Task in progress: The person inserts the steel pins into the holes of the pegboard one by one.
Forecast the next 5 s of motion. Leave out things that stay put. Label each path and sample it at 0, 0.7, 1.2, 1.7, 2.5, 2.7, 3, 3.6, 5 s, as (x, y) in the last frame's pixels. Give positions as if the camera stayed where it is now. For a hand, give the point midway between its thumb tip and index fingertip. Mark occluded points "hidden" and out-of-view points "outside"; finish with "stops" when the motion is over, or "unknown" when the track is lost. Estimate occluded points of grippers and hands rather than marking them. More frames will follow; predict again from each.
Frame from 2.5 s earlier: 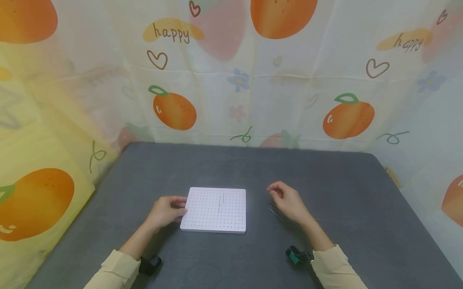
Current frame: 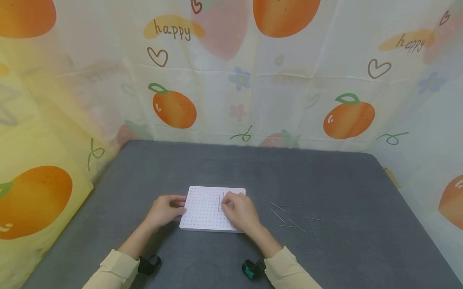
right hand: (220, 203) (224, 202) (238, 202) (259, 197) (285, 197) (286, 199) (286, 201) (285, 204) (283, 205)

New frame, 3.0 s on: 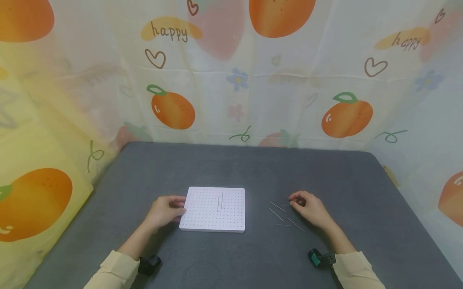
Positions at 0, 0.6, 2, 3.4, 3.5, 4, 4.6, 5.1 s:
steel pin: (287, 206) (288, 205) (288, 205) (280, 193) (276, 190) (262, 190) (245, 191) (234, 196)
right hand: (285, 201) (284, 203) (282, 205) (275, 192) (272, 190) (257, 190) (242, 190) (231, 194)

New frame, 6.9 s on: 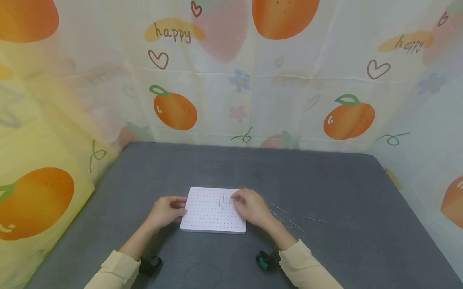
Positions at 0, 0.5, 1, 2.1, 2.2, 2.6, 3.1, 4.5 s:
right hand: (229, 200) (241, 197) (253, 194) (293, 200) (298, 200) (307, 205) (309, 212) (309, 218)

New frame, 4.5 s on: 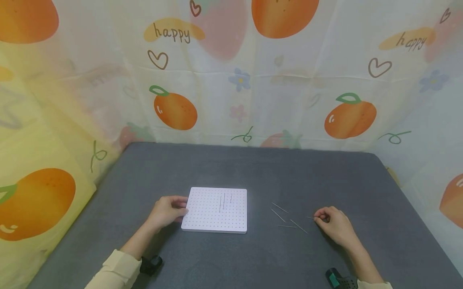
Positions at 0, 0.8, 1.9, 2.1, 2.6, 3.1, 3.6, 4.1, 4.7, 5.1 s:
steel pin: (313, 218) (314, 217) (305, 201) (298, 198) (285, 198) (267, 200) (252, 200) (239, 202) (231, 204) (230, 205)
right hand: (309, 218) (311, 217) (300, 200) (293, 198) (281, 197) (264, 199) (249, 198) (237, 201) (229, 203) (227, 205)

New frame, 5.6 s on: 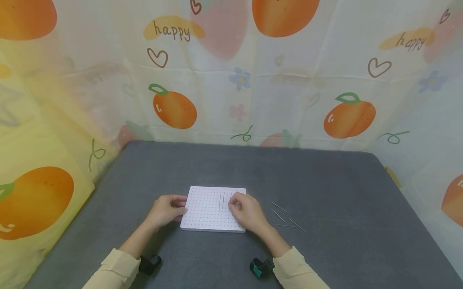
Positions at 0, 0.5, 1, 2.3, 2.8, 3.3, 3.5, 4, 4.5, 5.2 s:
right hand: (226, 204) (227, 204) (243, 202) (273, 202) (272, 204) (273, 205) (273, 204) (273, 204) (274, 203) (277, 198)

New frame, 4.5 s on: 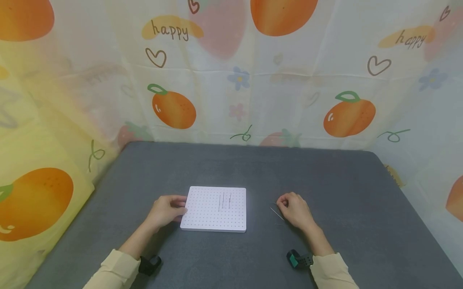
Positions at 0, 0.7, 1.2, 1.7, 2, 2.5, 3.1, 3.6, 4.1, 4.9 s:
steel pin: (277, 203) (280, 199) (271, 198) (259, 198) (252, 198) (241, 201) (229, 208) stops
right hand: (274, 203) (276, 197) (268, 196) (257, 196) (250, 196) (239, 199) (227, 206) (225, 209) (223, 211) (234, 209)

